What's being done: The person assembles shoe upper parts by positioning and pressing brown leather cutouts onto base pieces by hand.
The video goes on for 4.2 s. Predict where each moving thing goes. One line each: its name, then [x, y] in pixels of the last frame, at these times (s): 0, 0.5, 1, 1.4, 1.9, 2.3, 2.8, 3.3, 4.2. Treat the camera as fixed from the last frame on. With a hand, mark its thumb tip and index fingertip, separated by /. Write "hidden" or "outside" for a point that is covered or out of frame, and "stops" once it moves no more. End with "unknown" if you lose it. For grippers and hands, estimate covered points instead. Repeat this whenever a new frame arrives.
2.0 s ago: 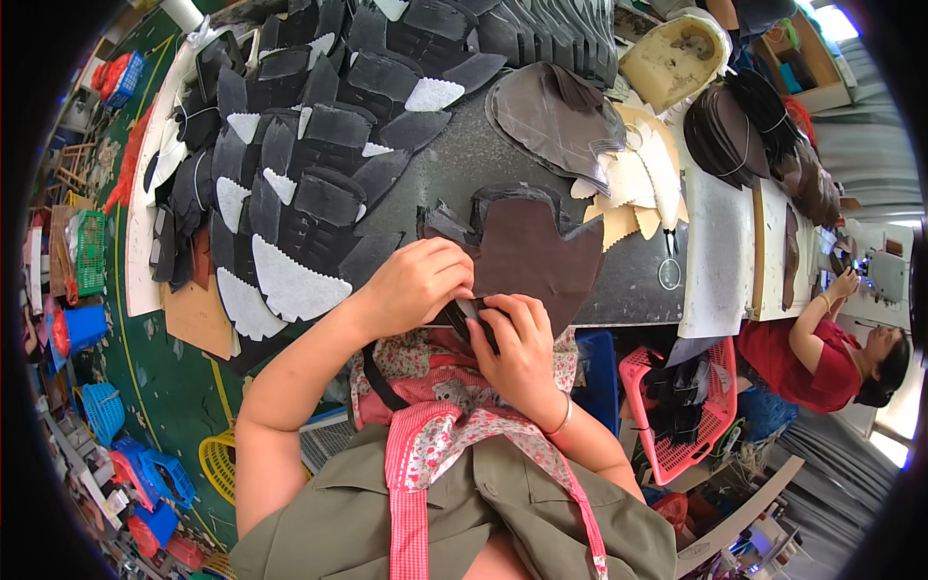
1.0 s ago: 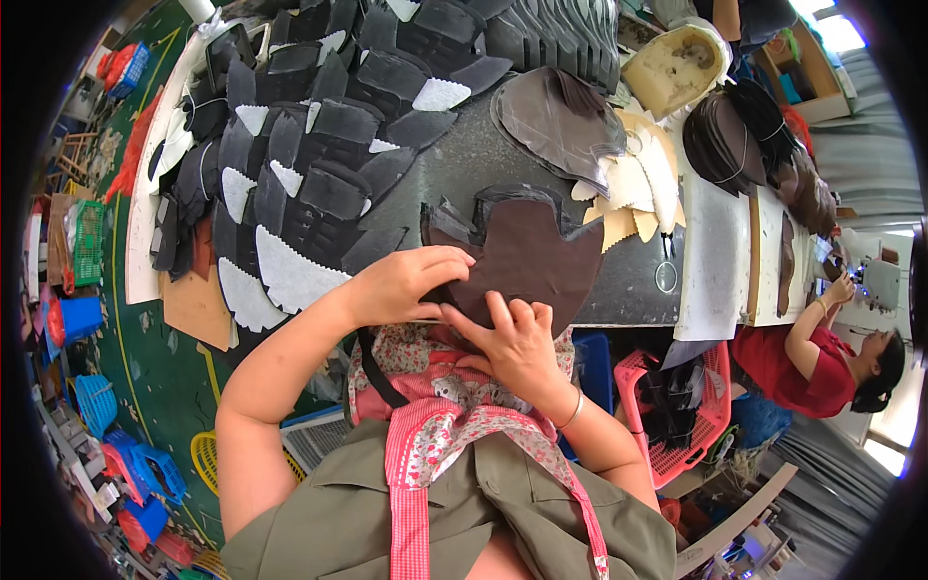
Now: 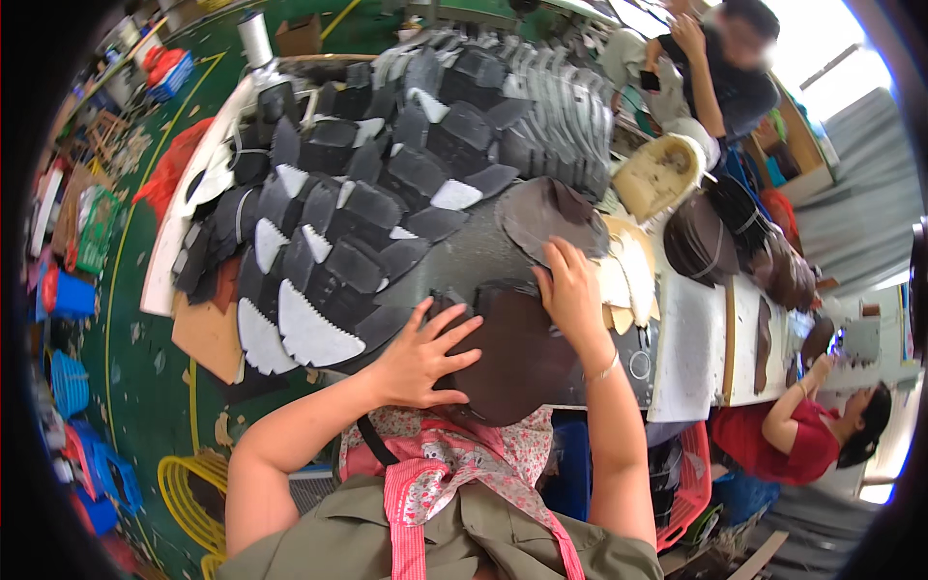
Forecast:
brown leather cutout: [551, 217] [543, 215] [679, 236] [621, 342] [609, 357] [594, 386] [568, 414] [566, 396] [554, 417]
black shoe base with white toe: [335, 299] [335, 299] [335, 299] [338, 295] [504, 352] [516, 357] [521, 343] stops
left hand: [465, 401]/[477, 353] outside unknown
right hand: [535, 276]/[549, 246] [537, 245]/[545, 240] [724, 239]/[733, 229] [584, 356]/[589, 359] [592, 369]/[591, 373] [582, 392]/[576, 398] [571, 397]/[575, 414] [527, 383]/[531, 395] [549, 400]/[568, 409]

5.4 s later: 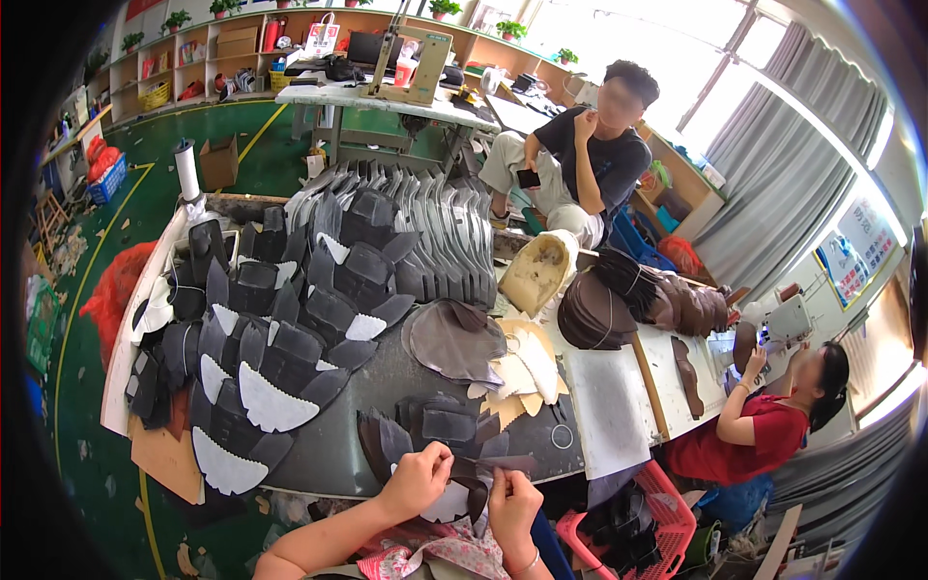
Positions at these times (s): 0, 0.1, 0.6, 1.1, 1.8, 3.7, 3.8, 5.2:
brown leather cutout: [478, 478] [479, 478] [472, 479] [451, 492] [478, 505] [438, 524] [440, 525] [437, 485]
clear plastic backing film: hidden hidden hidden [490, 465] [525, 525] hidden hidden hidden
left hand: [452, 463]/[447, 461] [459, 467]/[451, 465] [457, 496]/[440, 496] [454, 468]/[454, 472] [461, 463]/[453, 471] [378, 506]/[365, 499] [375, 502]/[362, 497] [382, 452]/[375, 462]
right hand: [494, 470]/[498, 477] [494, 470]/[497, 477] [483, 462]/[487, 463] [459, 478]/[463, 480] [549, 510]/[547, 520] [518, 502]/[502, 503] [521, 497]/[500, 501] [497, 456]/[500, 459]

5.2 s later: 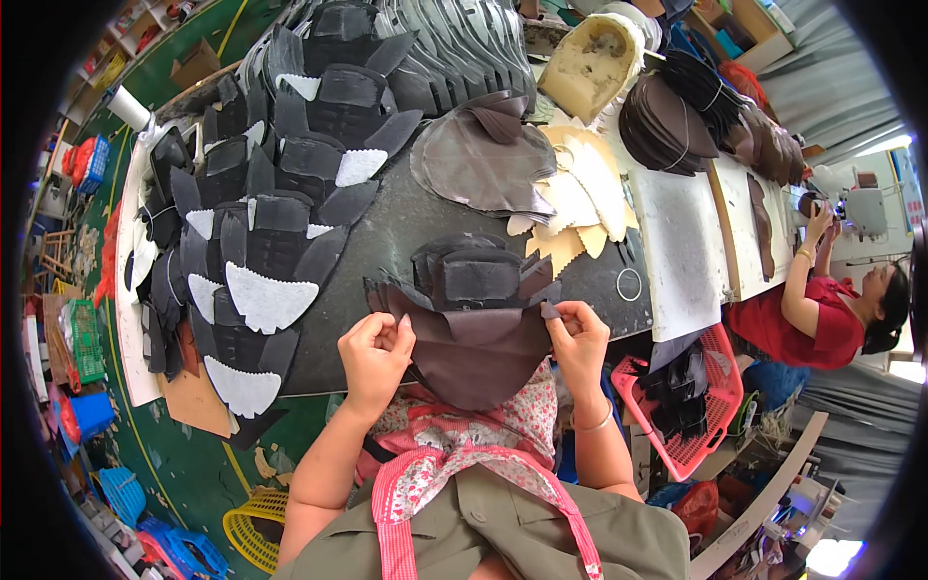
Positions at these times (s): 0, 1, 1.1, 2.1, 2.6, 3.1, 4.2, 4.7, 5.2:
brown leather cutout: [476, 352] [478, 351] [481, 349] [470, 321] [470, 318] [473, 315] [486, 312] hidden hidden
brown leather cutout: [481, 157] [481, 157] [481, 157] [481, 157] [481, 157] [481, 157] [483, 173] [503, 178] [612, 198]
black shoe base with white toe: [277, 258] [277, 258] [277, 258] [277, 258] [277, 258] [277, 258] [279, 260] [463, 334] [474, 323]
left hand: [406, 319]/[399, 334] [441, 327]/[464, 296] [447, 317]/[467, 288] [401, 358]/[435, 346] [416, 356]/[432, 351] [439, 396]/[462, 351] [298, 316]/[276, 273] [508, 401]/[507, 364] [506, 213]/[489, 178]
right hand: [550, 308]/[554, 311] [546, 303]/[555, 306] [554, 293]/[568, 297] [484, 412]/[480, 350] [485, 413]/[480, 349] [502, 391]/[499, 376] [494, 147]/[504, 160] [493, 160]/[496, 177] [678, 185]/[669, 180]

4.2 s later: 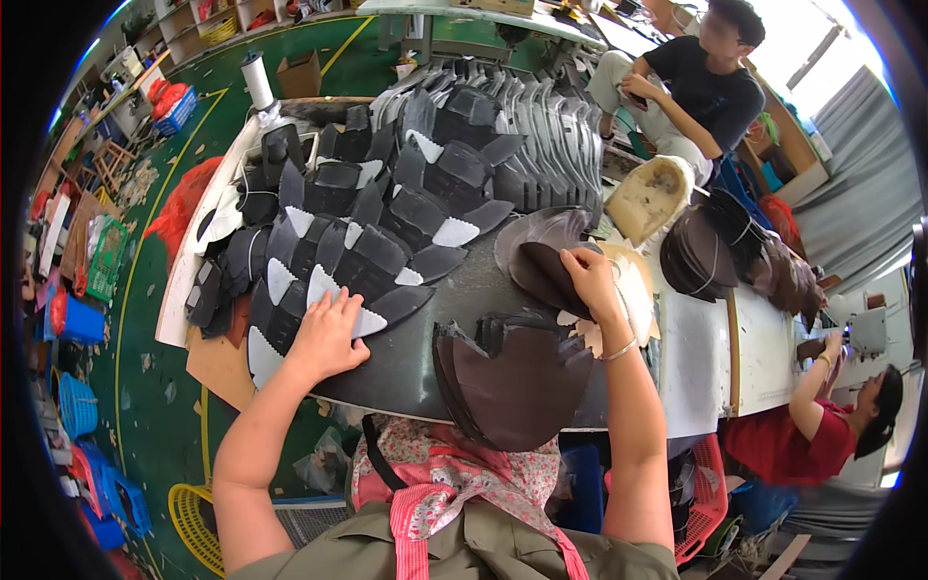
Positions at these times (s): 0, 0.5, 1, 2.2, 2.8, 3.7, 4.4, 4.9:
brown leather cutout: [548, 270] [563, 279] [646, 312] [566, 419] [542, 423] [546, 423] [558, 426] [553, 424]
black shoe base with white toe: [362, 283] [514, 385] [525, 377] stops
left hand: [358, 336]/[353, 293] [526, 457]/[535, 425] [558, 307]/[550, 275] [546, 432]/[541, 410] [525, 410]/[532, 398] [533, 420]/[528, 405] [548, 425]/[546, 414] [530, 421]/[502, 423]
right hand: [563, 251]/[567, 264] [559, 262]/[557, 276] [700, 308]/[693, 303] [536, 412]/[547, 425] [534, 411]/[532, 411] [529, 427]/[532, 421] [535, 430]/[549, 441] [536, 411]/[548, 433]

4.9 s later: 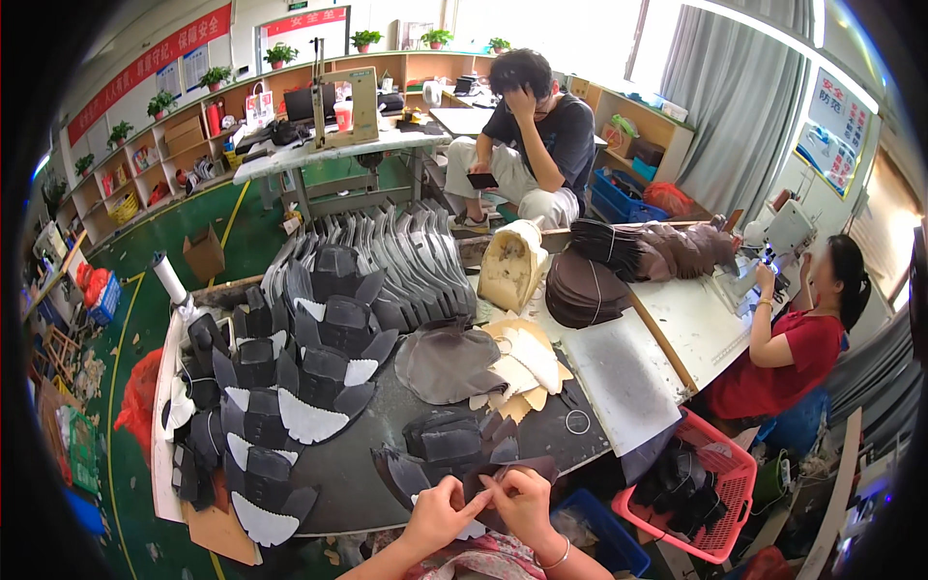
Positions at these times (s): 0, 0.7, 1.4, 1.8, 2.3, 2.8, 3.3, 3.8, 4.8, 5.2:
brown leather cutout: [500, 486] [509, 499] [503, 485] [516, 483] [472, 474] [474, 485] [464, 492] [446, 505] [477, 462] [476, 449]
clear plastic backing film: hidden hidden hidden [535, 480] [568, 524] [569, 502] hidden hidden hidden hidden
left hand: [481, 491]/[460, 502] [505, 484]/[500, 482] [505, 453]/[510, 461] [505, 452]/[500, 459] [451, 437]/[451, 451] [489, 450]/[483, 464] [478, 450]/[481, 460] [462, 442]/[475, 455] [444, 508]/[436, 506] [434, 457]/[435, 430]
right hand: [482, 482]/[502, 495] [504, 500]/[517, 500] [518, 468]/[522, 472] [540, 487]/[540, 486] [581, 509]/[577, 513] [504, 530]/[500, 517] [491, 488]/[504, 489] [474, 469]/[489, 458] [500, 440]/[489, 434] [509, 428]/[496, 415]

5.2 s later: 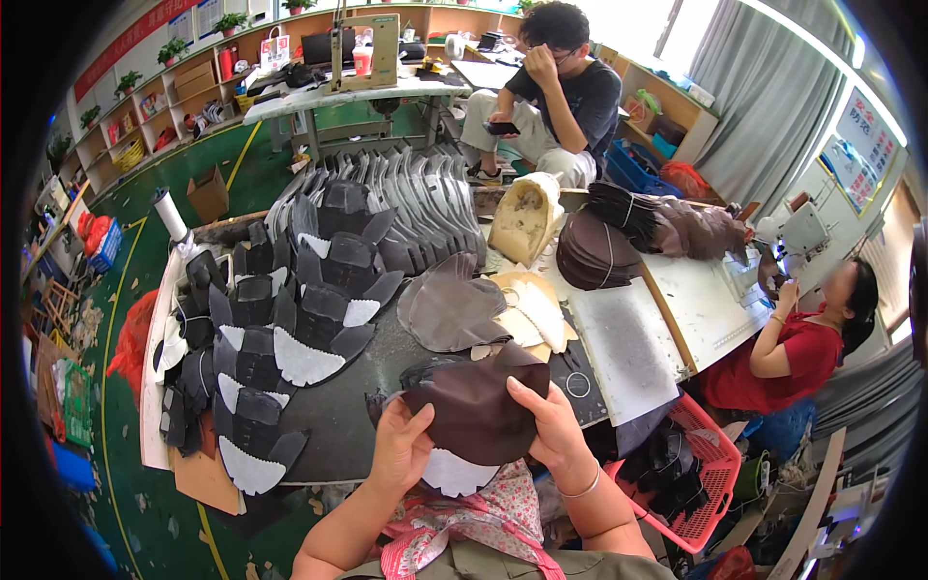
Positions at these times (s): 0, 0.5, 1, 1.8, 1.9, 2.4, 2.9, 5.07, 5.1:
brown leather cutout: [476, 406] [457, 481] [460, 463] [456, 460] [456, 459] [468, 448] [454, 442] hidden hidden
brown leather cutout: [451, 307] [451, 307] [451, 307] [451, 307] [451, 307] [451, 307] [451, 307] [508, 420] [512, 421]
left hand: [431, 411]/[434, 383] [395, 461]/[388, 459] [401, 431]/[397, 445] [401, 427]/[391, 442] [401, 426]/[389, 437] [435, 432]/[445, 405] [441, 407]/[435, 398] [513, 474]/[508, 426] [512, 477]/[507, 428]
right hand: [513, 387]/[500, 372] [526, 442]/[523, 447] [520, 427]/[522, 423] [513, 426]/[515, 423] [513, 426]/[516, 424] [528, 390]/[544, 393] [467, 454]/[464, 431] [522, 458]/[522, 458] [524, 462]/[522, 462]

